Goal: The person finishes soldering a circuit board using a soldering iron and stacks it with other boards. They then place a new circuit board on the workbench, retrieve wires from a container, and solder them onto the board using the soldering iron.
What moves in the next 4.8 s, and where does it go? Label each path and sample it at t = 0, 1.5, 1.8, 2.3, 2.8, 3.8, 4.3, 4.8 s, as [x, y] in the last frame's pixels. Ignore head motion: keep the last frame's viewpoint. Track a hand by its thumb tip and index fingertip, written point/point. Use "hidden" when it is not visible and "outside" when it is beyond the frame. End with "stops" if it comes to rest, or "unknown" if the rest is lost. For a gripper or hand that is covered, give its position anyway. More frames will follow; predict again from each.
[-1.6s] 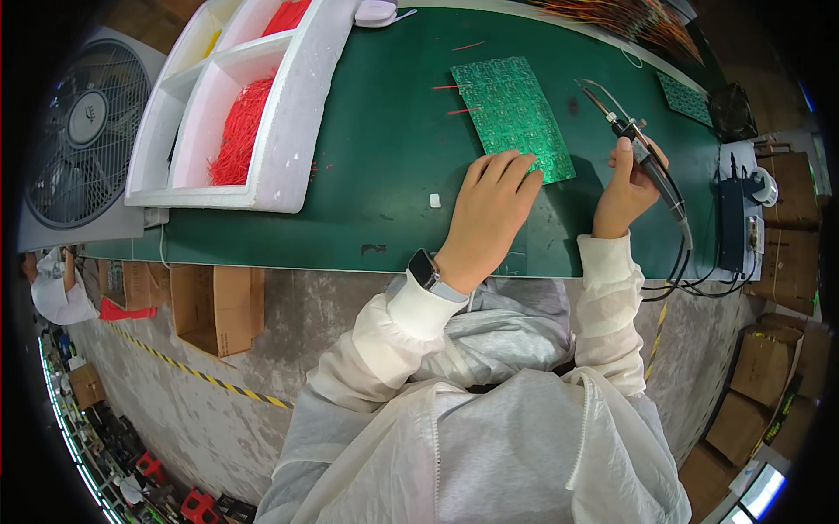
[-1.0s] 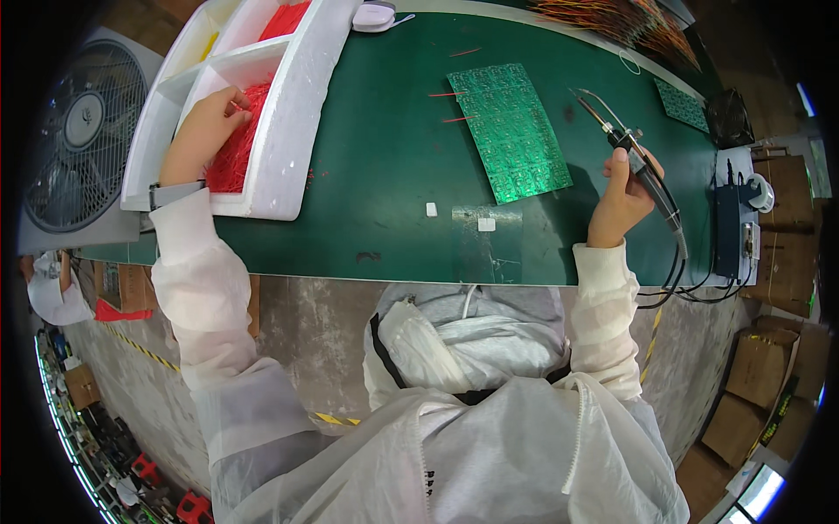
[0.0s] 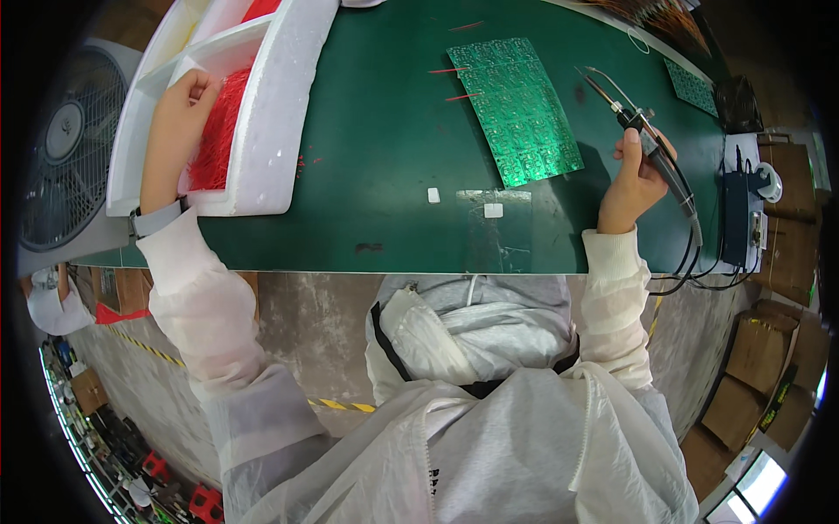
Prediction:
soldering iron with solder feeder: [638, 127] [616, 145] [597, 147] [589, 149] [585, 149] stops
left hand: [213, 83]/[212, 88] [476, 122]/[474, 116] [476, 125]/[475, 119] [485, 124]/[483, 119] [486, 123]/[487, 117] [486, 122]/[484, 118] [483, 127]/[484, 123] [486, 121]/[487, 116]
right hand: [629, 131]/[645, 128] [625, 144]/[639, 140] [606, 148]/[617, 141] [591, 153]/[613, 146] [589, 148]/[611, 144] [582, 157]/[609, 141] [579, 163]/[608, 140] [586, 164]/[616, 146]

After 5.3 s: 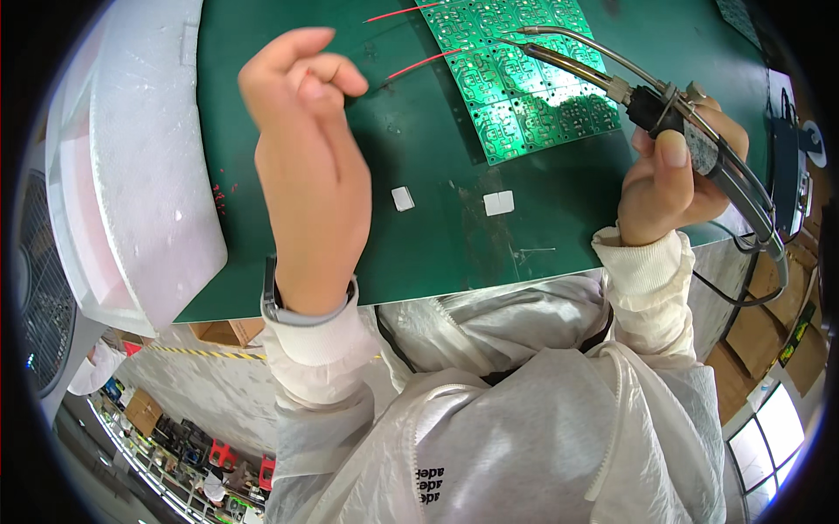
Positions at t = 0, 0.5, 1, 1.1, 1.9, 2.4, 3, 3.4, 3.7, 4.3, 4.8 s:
soldering iron with solder feeder: [654, 110] [663, 130] [665, 130] [666, 133] [664, 127] [657, 125] [636, 123] [626, 128] [621, 125] [630, 125] [637, 126]
green circuit board panel: [516, 42] [525, 39] [517, 32] [492, 37] [458, 29] [508, 27] stops
short red wire: [422, 63] [428, 61] [423, 61] [406, 66] [368, 59] [406, 47] stops
short red wire: hidden [509, 160] [511, 157] [491, 148] [392, 112] [357, 101] [420, 82] [410, 87] [426, 85] [459, 82] [450, 85]
left hand: [327, 76]/[333, 37] [496, 168]/[487, 152] [501, 163]/[494, 148] [449, 165]/[440, 152] [450, 125]/[415, 89] [387, 107]/[353, 83] [427, 80]/[419, 76] [430, 81]/[424, 74] unknown
right hand: [666, 134]/[693, 109] [677, 153]/[696, 127] [676, 154]/[699, 130] [675, 158]/[697, 134] [680, 148]/[694, 129] [675, 148]/[687, 123] [641, 149]/[674, 118] [635, 151]/[669, 115] [629, 147]/[662, 112] unknown

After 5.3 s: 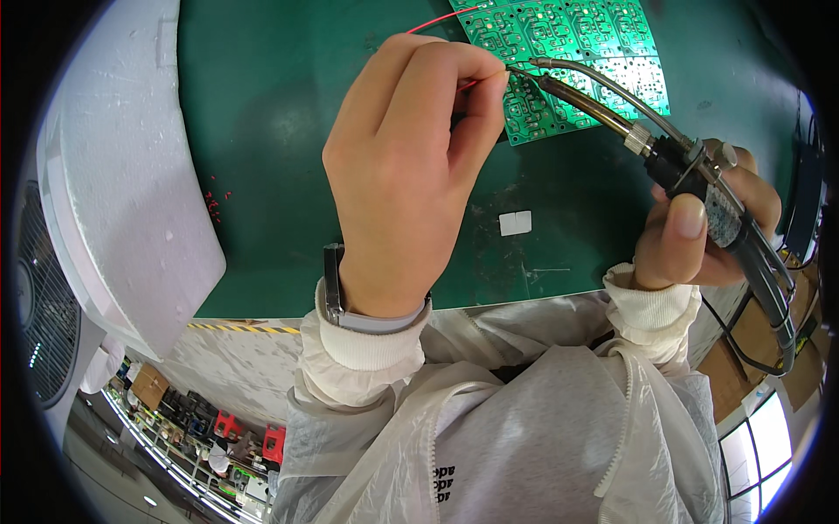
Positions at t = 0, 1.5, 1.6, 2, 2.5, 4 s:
soldering iron with solder feeder: [676, 165] [666, 178] [664, 179] [654, 175] [721, 177] [766, 160]
green circuit board panel: [553, 16] [553, 16] [553, 16] [553, 16] [553, 16] outside
short red wire: [442, 18] [442, 18] [442, 18] [442, 18] [442, 18] outside
right hand: [682, 199]/[721, 157] [655, 203]/[721, 177] [653, 204]/[718, 175] [654, 207]/[716, 171] [734, 225]/[765, 189] [762, 160]/[769, 163]

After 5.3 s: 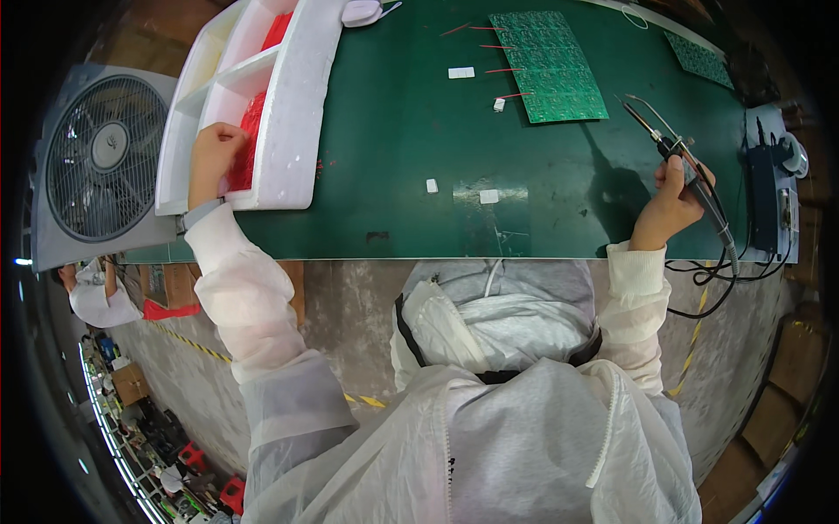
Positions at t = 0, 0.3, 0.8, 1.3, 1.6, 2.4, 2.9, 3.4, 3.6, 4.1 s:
soldering iron with solder feeder: [673, 151] [669, 158] [630, 147] [629, 163] [628, 165] [621, 161] [624, 163] [622, 160] [620, 160] [612, 162]
left hand: [245, 136]/[239, 140] [339, 90]/[337, 83] [527, 130]/[530, 123] stops
right hand: [673, 154]/[683, 156] [669, 163]/[681, 164] [633, 151]/[650, 147] [627, 166]/[654, 167] [629, 165]/[652, 166] [620, 160]/[646, 161] [624, 159]/[644, 164] [621, 160]/[646, 159] [620, 160]/[645, 158] [610, 168]/[642, 157]

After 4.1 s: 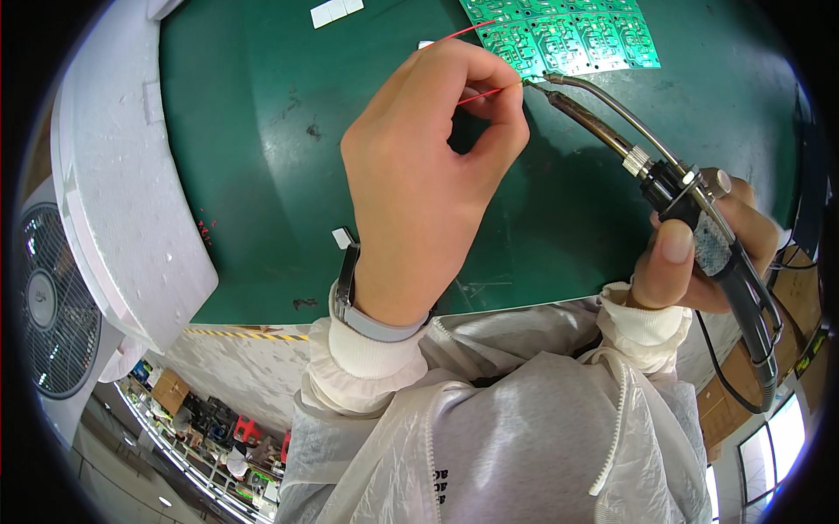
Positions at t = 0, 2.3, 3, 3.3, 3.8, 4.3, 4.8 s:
soldering iron with solder feeder: [670, 191] [720, 185] [717, 109] [700, 89] [722, 97] [706, 77] [689, 75]
green circuit board panel: [561, 10] [542, 10] [526, 9] [526, 9] [526, 9] [537, 16] [526, 23]
short red wire: [411, 67] [411, 67] [411, 67] [411, 67] [411, 67] [424, 64] [396, 52]
short red wire: [458, 34] [458, 34] [458, 34] [458, 34] [458, 34] [446, 110] [414, 120]
short red wire: [480, 96] [487, 134] [464, 189] [464, 189] [464, 189] [472, 193] [437, 194]
left hand: [507, 95]/[503, 84] [500, 136]/[501, 129] [141, 241]/[121, 221] [104, 203]/[101, 198] [105, 187]/[107, 187] [54, 243]/[55, 241] outside
right hand: [668, 225]/[722, 186] [713, 228]/[743, 205] [705, 121]/[729, 122] [695, 107]/[718, 104] [711, 106]/[726, 100] [695, 88]/[702, 74] [679, 87]/[687, 70]

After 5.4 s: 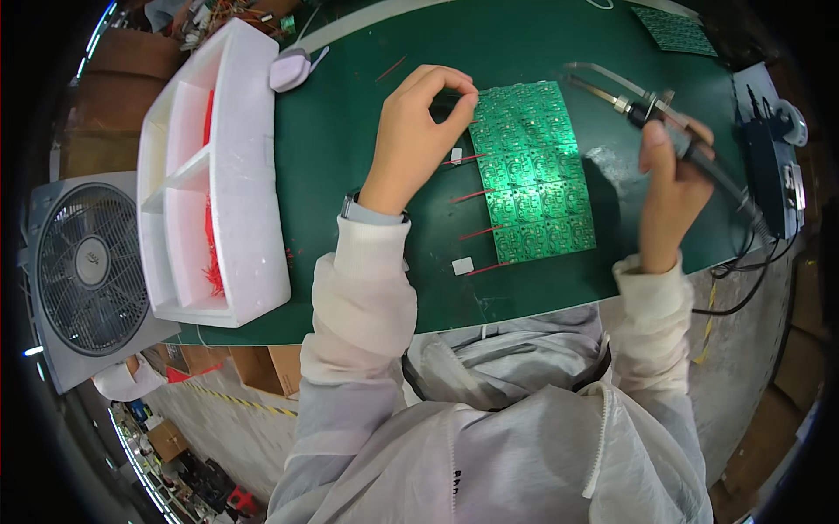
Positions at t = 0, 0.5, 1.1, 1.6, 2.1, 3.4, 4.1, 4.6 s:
soldering iron with solder feeder: [648, 118] [599, 104] [586, 112] [593, 115] [591, 115] [586, 111] [573, 106] [572, 110]
short black wire: [459, 93] [455, 122] [467, 117] [465, 117] [464, 117] [451, 114] [476, 114] [448, 89]
left hand: [471, 98]/[465, 94] [460, 124]/[460, 116] [480, 120]/[479, 112] [476, 123]/[478, 113] [473, 121]/[476, 111] [461, 121]/[457, 108] [482, 121]/[479, 112] [478, 122]/[476, 115]
right hand: [641, 128]/[661, 118] [603, 100]/[614, 84] [591, 119]/[606, 94] [608, 124]/[614, 94] [607, 124]/[612, 92] [599, 118]/[607, 88] [581, 114]/[592, 85] [580, 119]/[593, 95]

